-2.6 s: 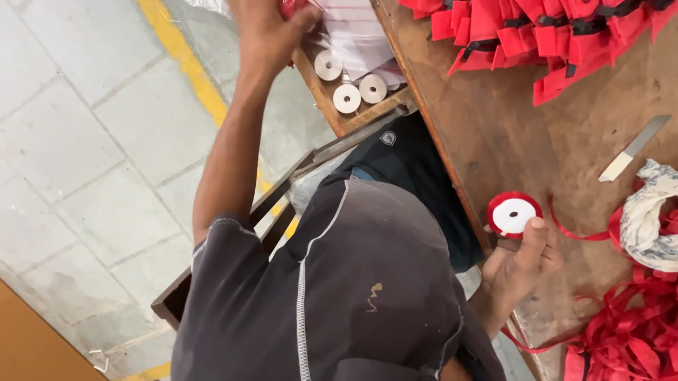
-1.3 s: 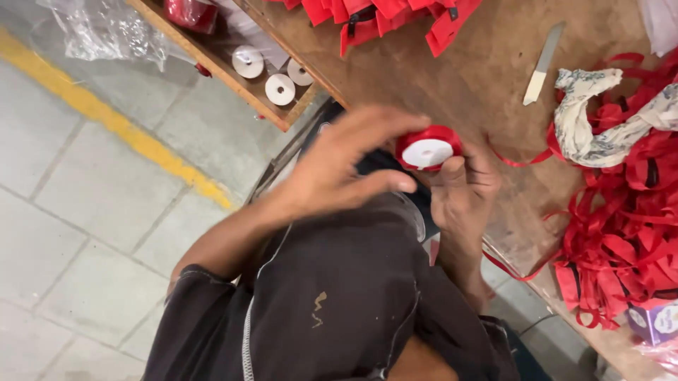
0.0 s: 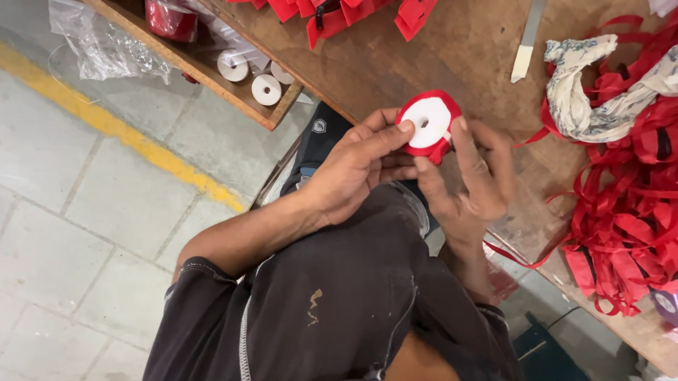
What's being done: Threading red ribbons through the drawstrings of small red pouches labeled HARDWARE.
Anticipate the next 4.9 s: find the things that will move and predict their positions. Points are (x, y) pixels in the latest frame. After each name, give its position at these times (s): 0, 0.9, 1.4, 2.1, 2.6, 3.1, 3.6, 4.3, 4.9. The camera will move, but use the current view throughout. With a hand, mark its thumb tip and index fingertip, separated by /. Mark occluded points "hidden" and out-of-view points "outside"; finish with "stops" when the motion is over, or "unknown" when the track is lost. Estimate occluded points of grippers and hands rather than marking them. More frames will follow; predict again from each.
red ribbon spool with white core: (427, 124) (422, 123) (400, 182) (224, 65) (262, 69) hidden hidden hidden hidden
wooden drawer: (210, 55) (210, 55) (210, 55) (210, 55) (198, 66) hidden hidden hidden hidden
long red ribbon strand: hidden hidden (470, 143) (397, 109) (390, 130) (410, 143) (451, 151) (425, 147) (421, 141)
small white tape strip: (447, 137) (451, 132) (522, 136) (535, 142) (479, 169) (462, 167) (456, 160) (443, 242) hidden
left hand: (404, 125)/(419, 120) (405, 126)/(412, 119) (396, 180)/(405, 154) (223, 85)/(214, 41) (194, 65)/(162, 60) (191, 21)/outside (454, 157)/(456, 139) (421, 151)/(423, 146) (421, 144)/(418, 134)
right hand: (411, 160)/(457, 121) (441, 142)/(457, 135) (546, 114)/(544, 115) (541, 135)/(544, 139) (493, 156)/(495, 156) (481, 164)/(477, 159) (482, 166)/(486, 143) (454, 251)/(452, 250) (438, 257)/(435, 247)

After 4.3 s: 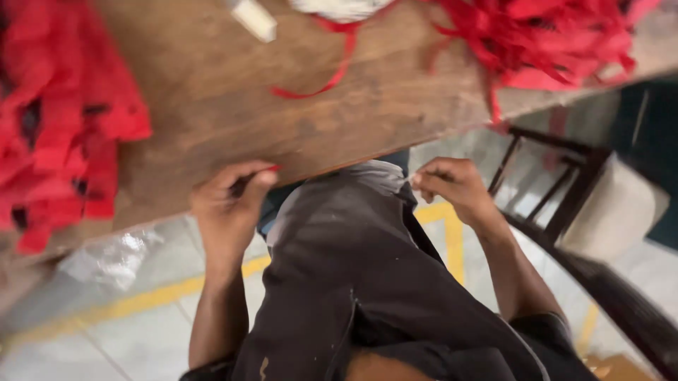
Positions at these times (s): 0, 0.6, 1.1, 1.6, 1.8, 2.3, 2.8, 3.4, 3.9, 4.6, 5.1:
long red ribbon strand: (271, 169) (274, 157) (263, 147) (270, 153) (273, 155) (282, 155) (289, 155) (287, 152) (295, 148) (291, 156) (297, 157)
left hand: (272, 176)/(270, 170) (274, 162)/(266, 156) (263, 153)/(251, 146) (270, 157)/(258, 152) (270, 161)/(258, 154) (277, 161)/(264, 154) (283, 161)/(271, 151) (281, 159)/(270, 150) (285, 155)/(274, 146) (286, 163)/(278, 154) (292, 162)/(283, 155)
right hand: (424, 176)/(422, 177) (453, 160)/(444, 153) (530, 107)/(533, 93) (504, 98)/(496, 83) (493, 104)/(487, 86) (493, 104)/(482, 86) (496, 105)/(489, 85) (505, 104)/(504, 90) (501, 110)/(519, 84) (602, 101)/(597, 101) outside

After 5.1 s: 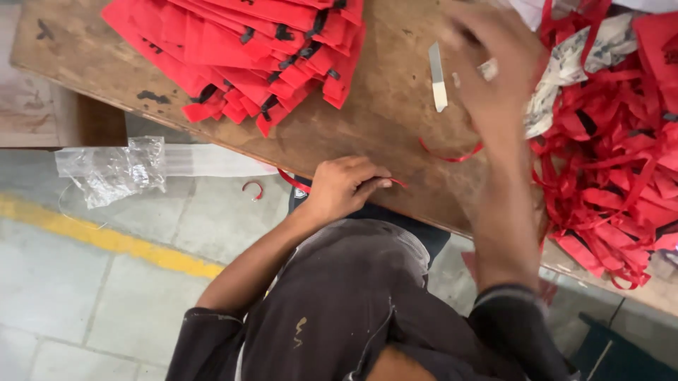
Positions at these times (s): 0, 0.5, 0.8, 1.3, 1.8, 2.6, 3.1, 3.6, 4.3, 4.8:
long red ribbon strand: (394, 182) (386, 184) (398, 209) (407, 200) (386, 224) (419, 173) (415, 167) (428, 161) stops
red HARDWARE pouch: hidden hidden (400, 89) (406, 114) (406, 114) (411, 111) (414, 128) (420, 126) stops
left hand: (388, 183)/(385, 174) (381, 188)/(379, 180) (386, 208)/(389, 206) (395, 199)/(401, 197) (392, 214)/(409, 197) (387, 164)/(385, 142) (402, 193)/(391, 164) (410, 186)/(393, 160) (411, 194)/(393, 150) (411, 192)/(388, 159)

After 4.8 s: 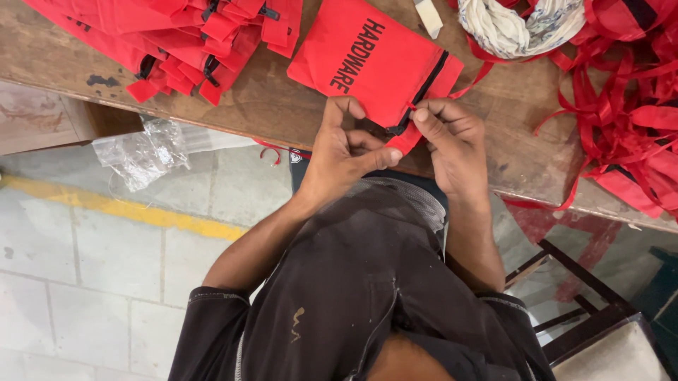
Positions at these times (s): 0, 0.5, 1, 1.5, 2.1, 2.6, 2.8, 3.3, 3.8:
long red ribbon strand: (413, 107) (414, 107) (415, 106) (415, 105) (414, 100) (416, 150) (414, 154) stops
left hand: (393, 151)/(361, 115) (395, 148)/(357, 124) (394, 158)/(402, 142) (397, 164)/(405, 139) (396, 148)/(404, 134) stops
right hand: (423, 114)/(415, 109) (424, 113)/(418, 109) (426, 112)/(419, 111) (427, 110)/(419, 111) (428, 108)/(421, 104) (422, 157)/(427, 149) (421, 159)/(425, 152) (412, 155)/(420, 143) (407, 158)/(435, 114)

